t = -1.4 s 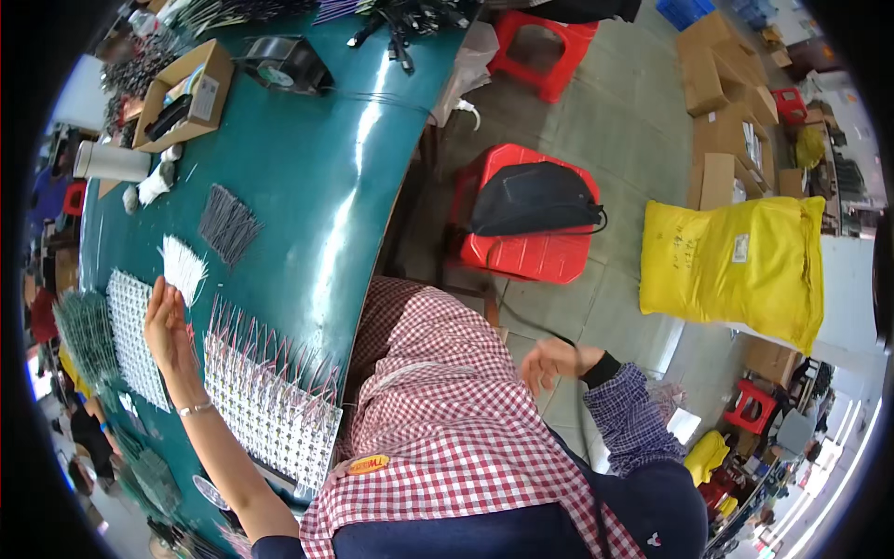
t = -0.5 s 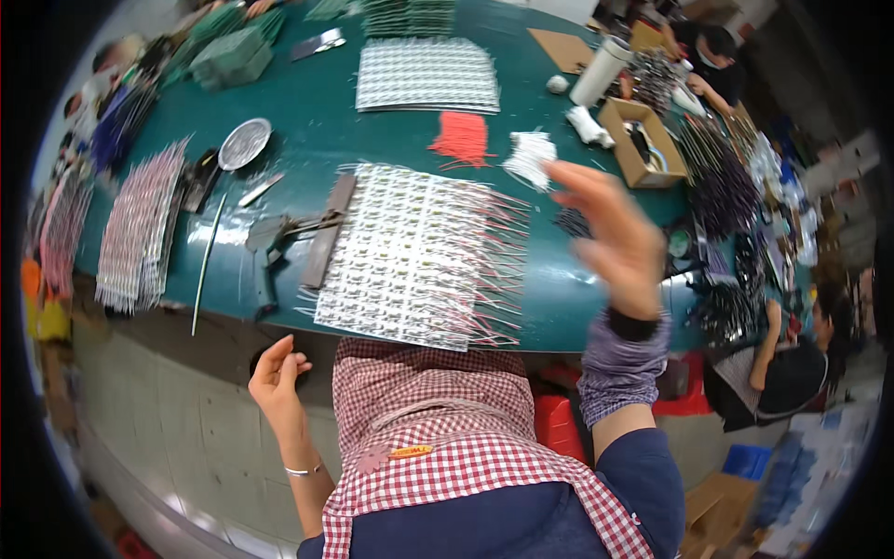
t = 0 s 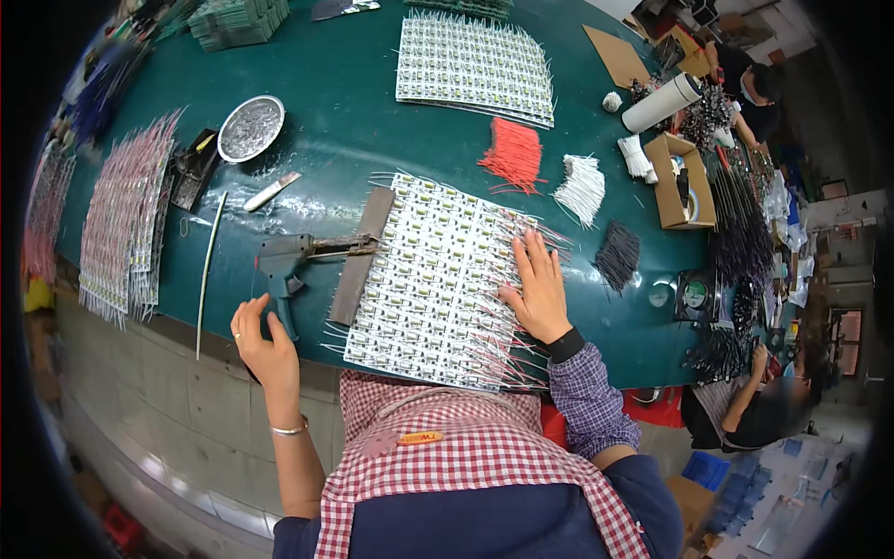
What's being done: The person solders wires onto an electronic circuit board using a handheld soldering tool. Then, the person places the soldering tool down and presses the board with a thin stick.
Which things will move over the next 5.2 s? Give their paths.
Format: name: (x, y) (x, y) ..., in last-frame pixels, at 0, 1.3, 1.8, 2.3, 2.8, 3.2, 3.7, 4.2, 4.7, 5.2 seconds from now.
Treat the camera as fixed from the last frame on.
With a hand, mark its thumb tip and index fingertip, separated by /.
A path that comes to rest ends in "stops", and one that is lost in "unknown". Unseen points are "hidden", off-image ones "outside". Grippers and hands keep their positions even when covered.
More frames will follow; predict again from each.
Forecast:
green soldering gun: (284, 257) (271, 261) (292, 262) (330, 198) (362, 201) (394, 223) (421, 238) (434, 235) (438, 238) (444, 244)
small bunch of red wires: hidden hidden hidden (518, 149) (521, 148) (505, 175) (484, 209) stops
left hand: (263, 313)/(259, 295) (266, 299)/(248, 287) (307, 324)/(286, 276) (340, 278)/(305, 241) (376, 266)/(342, 233) (420, 280)/(396, 250) (436, 285)/(425, 273) (443, 279)/(435, 273) (446, 284)/(437, 270) (449, 286)/(439, 278)
right hand: (497, 289)/(516, 239) (513, 151)/(514, 140) (510, 147)/(512, 142) (520, 154)/(521, 150) (530, 164)/(521, 154) (504, 209)/(504, 206) (503, 220)/(490, 205) stops

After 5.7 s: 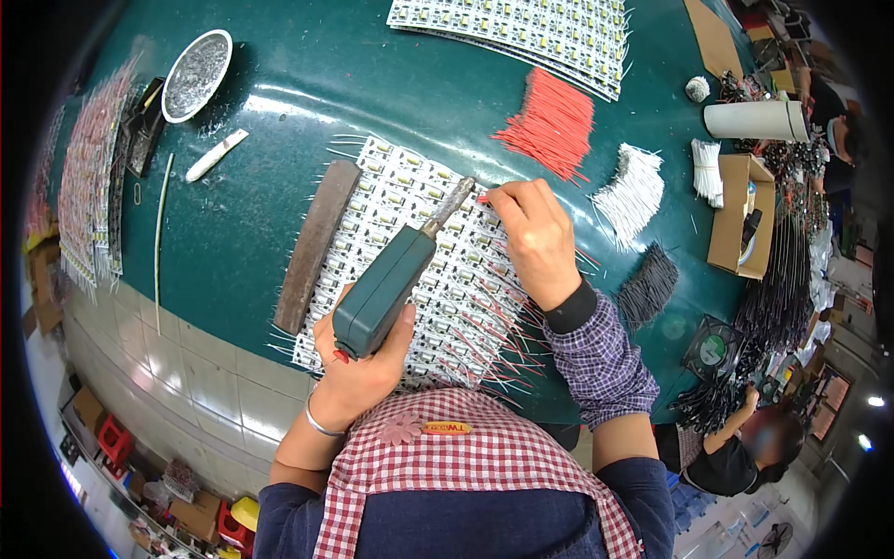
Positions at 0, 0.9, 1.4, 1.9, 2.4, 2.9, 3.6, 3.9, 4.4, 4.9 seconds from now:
green soldering gun: (390, 279) (404, 274) (384, 281) (390, 290) (397, 291) (393, 296) (373, 305) (382, 310) (391, 309) (380, 316)
small bunch of red wires: (483, 200) (486, 199) (486, 195) (480, 218) (482, 217) (481, 218) (484, 232) (470, 234) stops
left hand: (411, 315)/(401, 302) (414, 306)/(405, 296) (404, 316)/(390, 299) (404, 326)/(397, 308) (406, 323)/(398, 308) (405, 323)/(397, 314) (392, 335)/(381, 319) (395, 339)/(388, 324) (395, 337)/(386, 330) (392, 341)/(383, 333)
right hand: (504, 217)/(495, 197) (508, 219)/(498, 196) (509, 216)/(498, 192) (504, 238)/(493, 215) (500, 237)/(493, 215) (497, 238)/(491, 217) (509, 251)/(494, 232) (495, 252)/(482, 233) stops

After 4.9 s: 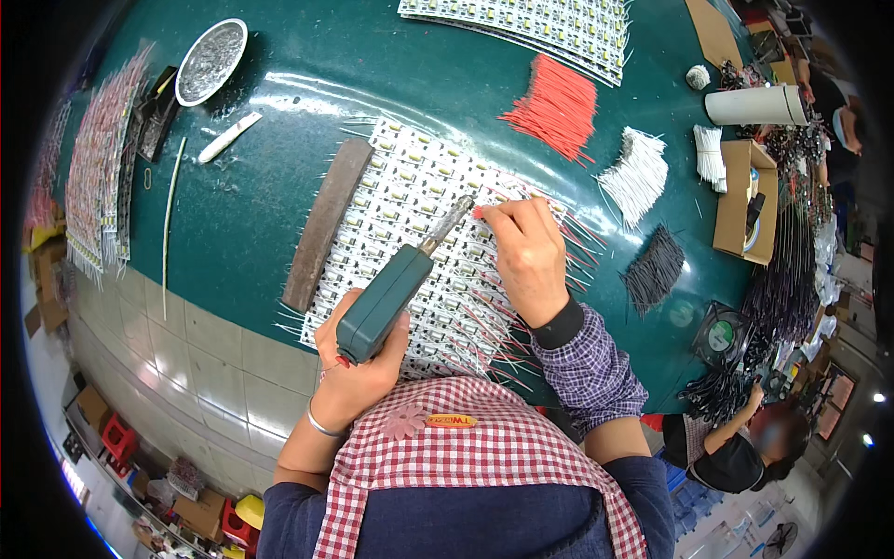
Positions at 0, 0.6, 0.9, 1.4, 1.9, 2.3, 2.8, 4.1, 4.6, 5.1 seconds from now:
green soldering gun: (390, 293) (402, 289) (400, 293) (384, 296) (385, 306) (392, 305) (378, 315) (385, 323) (380, 324) (387, 326)
small bunch of red wires: (479, 212) (477, 214) (478, 213) (478, 211) (472, 229) (470, 230) (471, 229) (463, 245) stops
left hand: (401, 319)/(393, 310) (407, 316)/(400, 305) (405, 318)/(399, 309) (403, 325)/(391, 308) (403, 335)/(393, 316) (402, 334)/(396, 322) (396, 341)/(387, 326) (394, 351)/(386, 340) stops
right hand: (498, 229)/(491, 213) (501, 232)/(489, 211) (499, 231)/(488, 211) (501, 232)/(488, 210) (498, 248)/(483, 226) (496, 249)/(483, 226) (497, 248)/(483, 227) (489, 263)/(473, 244) stops

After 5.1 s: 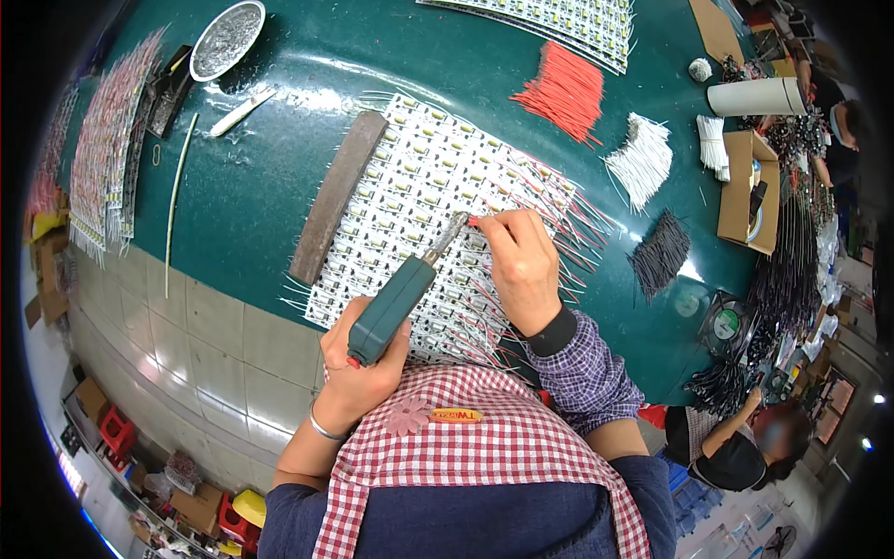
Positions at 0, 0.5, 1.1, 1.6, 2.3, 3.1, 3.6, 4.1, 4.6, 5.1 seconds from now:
green soldering gun: (395, 302) (381, 314) (376, 315) (387, 319) (379, 322) (388, 321) (373, 326) (374, 333) (383, 333) (367, 339)
small bunch of red wires: (474, 221) (474, 221) (472, 232) (466, 238) (463, 238) (463, 236) (464, 235) (458, 252) stops
left hand: (401, 326)/(392, 314) (395, 337)/(390, 325) (393, 340)/(385, 324) (396, 341)/(389, 329) (392, 342)/(385, 332) (394, 342)/(389, 337) (390, 351)/(384, 340) (388, 354)/(381, 341) (390, 352)/(385, 345) (379, 360)/(375, 350)
right hand: (497, 242)/(485, 221) (494, 242)/(483, 222) (497, 253)/(485, 230) (487, 255)/(477, 236) (487, 255)/(476, 237) (484, 254)/(475, 236) (486, 252)/(477, 234) (482, 270)/(468, 251) stops

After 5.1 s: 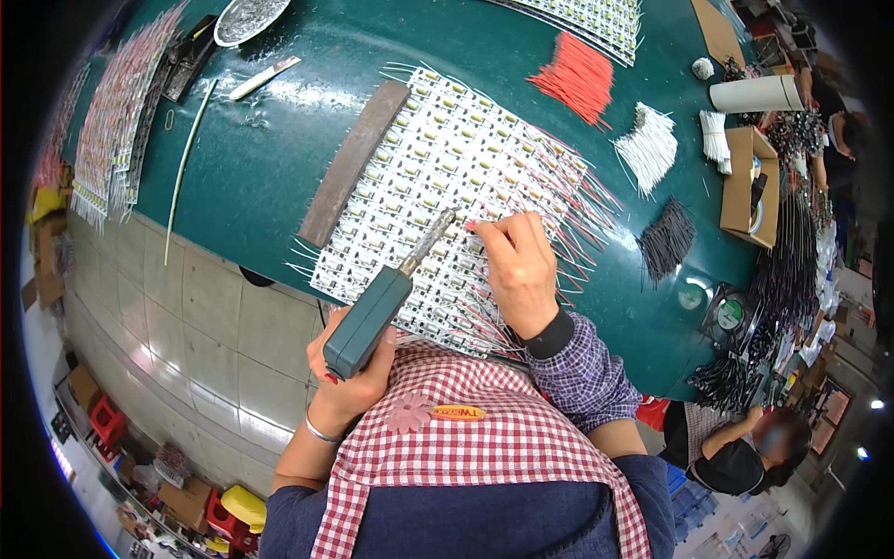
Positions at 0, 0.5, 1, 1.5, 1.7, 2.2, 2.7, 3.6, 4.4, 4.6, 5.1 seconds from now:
green soldering gun: (373, 313) (378, 322) (382, 323) (382, 323) (385, 321) (370, 329) (369, 334) (371, 343) (362, 341) stops
small bunch of red wires: (471, 226) (464, 240) (463, 240) (463, 242) (463, 241) (464, 241) (460, 255) (455, 254) (456, 253) (454, 252) (451, 271)
left hand: (385, 335)/(382, 324) (388, 340)/(382, 328) (389, 343)/(385, 330) (389, 343)/(385, 332) (390, 341)/(387, 333) (382, 347)/(378, 335) (382, 353)/(376, 340) (383, 356)/(376, 349) (379, 360)/(375, 348) (379, 362)/(373, 347) (378, 369)/(372, 355)
right hand: (494, 246)/(484, 226) (486, 258)/(476, 239) (488, 261)/(473, 238) (487, 260)/(469, 243) (488, 260)/(469, 242) (489, 261)/(471, 242) (482, 272)/(469, 253) (479, 268)/(465, 255) (479, 271)/(465, 255) (478, 271)/(466, 254) (472, 283)/(460, 273)

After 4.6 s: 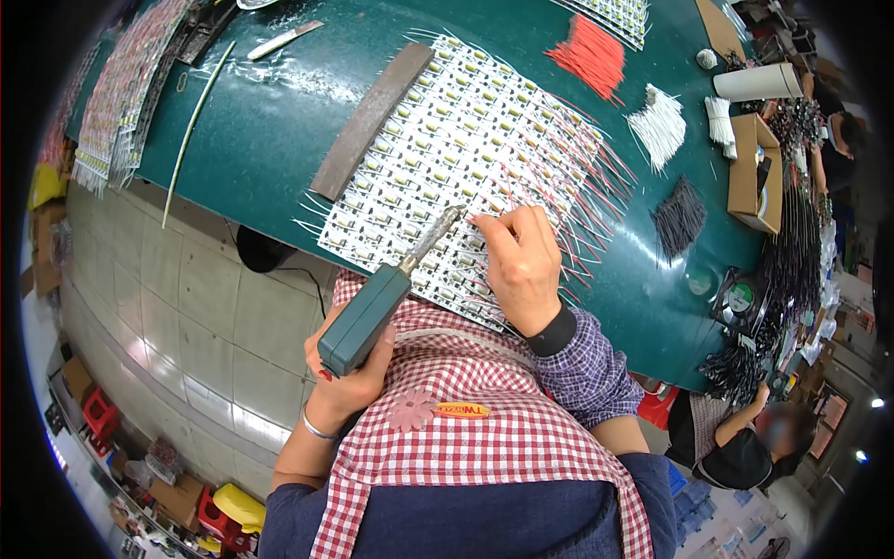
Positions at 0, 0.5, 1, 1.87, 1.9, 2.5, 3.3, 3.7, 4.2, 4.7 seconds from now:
green soldering gun: (369, 312) (370, 320) (374, 321) (363, 328) (363, 328) (367, 334) (355, 342) (357, 347) (362, 353) (363, 353)
small bunch of red wires: (471, 218) (468, 237) (463, 234) (462, 234) (461, 234) (457, 251) (459, 251) (458, 259) (450, 267) (450, 267)
left hand: (387, 335)/(382, 318) (386, 343)/(380, 326) (387, 346)/(381, 328) (382, 349)/(374, 331) (381, 350)/(374, 331) (381, 355)/(372, 338) (375, 366)/(368, 350) (376, 367)/(368, 350) (375, 371)/(367, 356) (375, 369)/(367, 358)
right hand: (495, 239)/(484, 220) (489, 251)/(478, 237) (485, 252)/(474, 234) (482, 252)/(473, 236) (481, 253)/(474, 236) (473, 263)/(466, 257) (473, 266)/(466, 255) (475, 271)/(466, 260) (467, 281)/(458, 271) (466, 282)/(459, 273)

